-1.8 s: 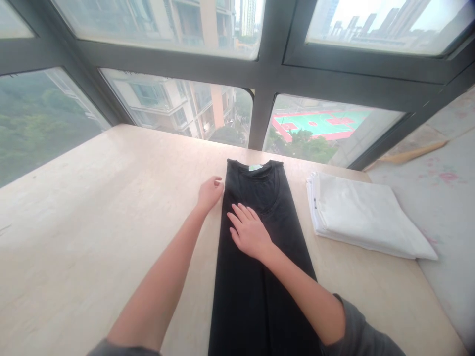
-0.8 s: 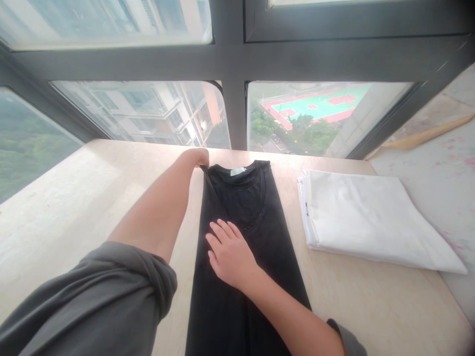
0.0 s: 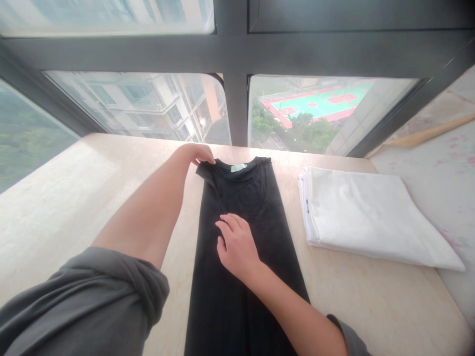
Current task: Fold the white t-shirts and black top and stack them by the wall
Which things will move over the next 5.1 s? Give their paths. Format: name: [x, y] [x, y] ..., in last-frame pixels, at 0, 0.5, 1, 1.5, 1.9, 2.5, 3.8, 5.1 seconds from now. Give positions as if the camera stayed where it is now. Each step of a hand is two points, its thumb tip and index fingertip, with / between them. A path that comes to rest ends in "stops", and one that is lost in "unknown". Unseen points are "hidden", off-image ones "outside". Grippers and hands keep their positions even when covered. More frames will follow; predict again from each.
black sleeveless top: [242, 263] [242, 261] [242, 263] [243, 265] [245, 284] [249, 334] [251, 298] [253, 327]
right hand: [220, 237]/[213, 224] [221, 237]/[214, 227] [222, 237]/[215, 229] [221, 238]/[214, 229] [242, 241]/[236, 223] outside [229, 190]/[236, 177] outside

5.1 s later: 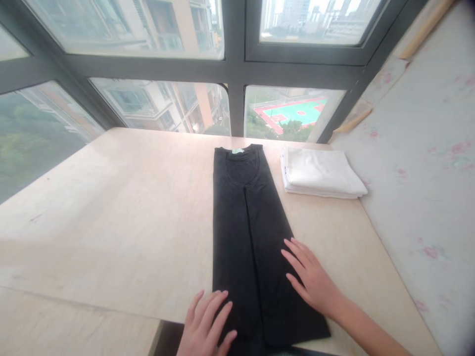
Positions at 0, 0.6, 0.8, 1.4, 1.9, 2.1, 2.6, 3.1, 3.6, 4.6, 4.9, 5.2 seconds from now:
black sleeveless top: [250, 229] [252, 229] [253, 230] [253, 231] [253, 234] [253, 236] [258, 252] [248, 211] [245, 207] [248, 230] [254, 248] [253, 247]
left hand: [227, 324]/[232, 302] [221, 352]/[244, 327] outside/[245, 337] outside/[242, 337] [225, 344]/[250, 325] outside/[239, 348] [202, 349]/[206, 329] [217, 199]/[217, 190] [238, 254]/[239, 243] [206, 297]/[224, 284] [210, 270]/[209, 256] [218, 233]/[213, 226]
right hand: [291, 271]/[280, 249] [284, 347]/[264, 313] [301, 341]/[276, 315] [314, 343]/[289, 325] [308, 345]/[288, 330] [313, 351]/[293, 338] [340, 321]/[332, 313] [273, 194]/[268, 183] [280, 251]/[270, 241] [306, 278]/[288, 272] [302, 256]/[293, 248] [283, 224]/[282, 216]

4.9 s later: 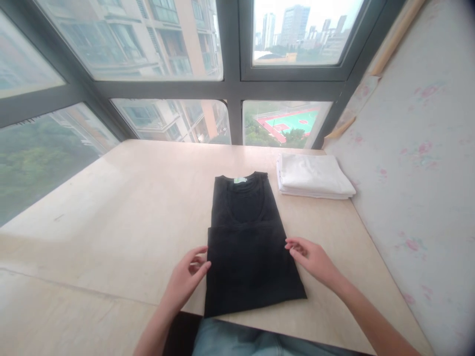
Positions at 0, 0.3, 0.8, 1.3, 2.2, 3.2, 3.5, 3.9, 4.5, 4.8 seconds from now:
left hand: [207, 262]/[207, 251] [216, 230]/[212, 224] [214, 227]/[212, 227] [217, 229]/[206, 235] [227, 230]/[224, 228] [222, 233]/[230, 223] [223, 248]/[233, 235] [229, 232]/[232, 226] [235, 230]/[243, 222] [231, 236]/[244, 229]
right hand: [292, 251]/[285, 244] [276, 222]/[275, 215] [279, 224]/[276, 218] [279, 226]/[275, 219] [269, 226]/[265, 219] [262, 228]/[250, 223] [270, 236]/[258, 226] [267, 235]/[260, 224] [265, 232]/[248, 224] [267, 234]/[252, 231]

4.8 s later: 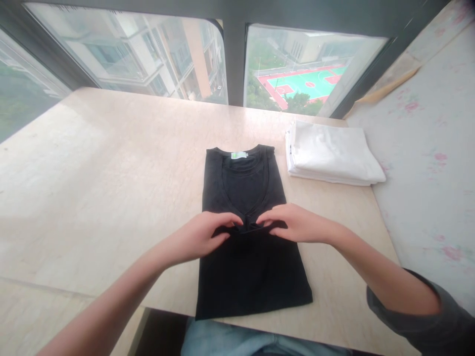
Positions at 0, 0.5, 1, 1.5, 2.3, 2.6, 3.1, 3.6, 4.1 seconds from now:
black sleeveless top: [247, 232] [246, 232] [248, 227] [248, 228] [247, 242] [256, 274] [254, 215] [253, 206] [251, 210]
left hand: [226, 236]/[243, 225] [232, 210]/[240, 206] [252, 244]/[256, 220] [217, 251]/[217, 228] [202, 329]/[223, 316] outside/[214, 354] [207, 186]/[203, 172] [244, 204]/[242, 184] [218, 176]/[218, 170]
right hand: [274, 232]/[254, 227] [254, 217]/[252, 215] [261, 232]/[252, 213] [299, 226]/[296, 210] [298, 338]/[286, 309] [330, 355]/outside [307, 182]/[304, 171] [269, 194]/[265, 182] [286, 183]/[287, 182]

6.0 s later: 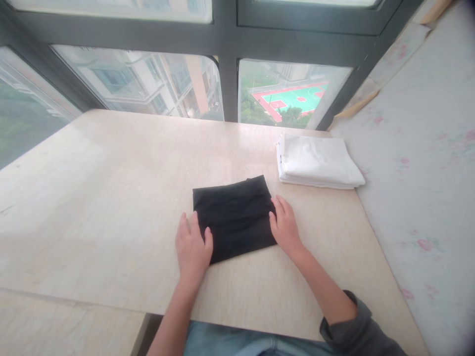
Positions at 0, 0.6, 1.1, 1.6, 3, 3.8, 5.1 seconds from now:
black sleeveless top: [235, 220] [235, 234] [292, 195] [319, 155] stops
left hand: [210, 228]/[198, 213] [207, 232]/[206, 225] [261, 179]/[252, 162] [276, 169]/[272, 167] [262, 227]/[266, 226] [267, 230]/[268, 230] [261, 229]/[262, 209]
right hand: [272, 213]/[269, 199] [272, 219]/[272, 214] [352, 178]/[352, 172] [366, 168]/[367, 163] [268, 229]/[264, 231] [271, 231]/[265, 231] [270, 232]/[268, 216]

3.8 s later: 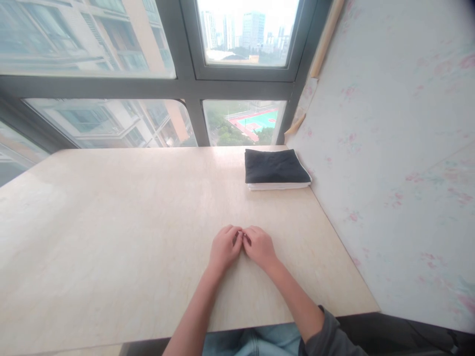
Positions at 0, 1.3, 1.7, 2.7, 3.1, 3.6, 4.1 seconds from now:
left hand: [241, 234]/[243, 235] [236, 236]/[235, 216] [236, 236]/[236, 216] [236, 236]/[241, 226] [234, 234]/[238, 232] stops
right hand: [246, 236]/[241, 237] [245, 236]/[242, 223] [244, 236]/[242, 222] [245, 235]/[242, 225] [253, 231]/[248, 225] [275, 167]/[276, 162] [279, 163]/[277, 164]

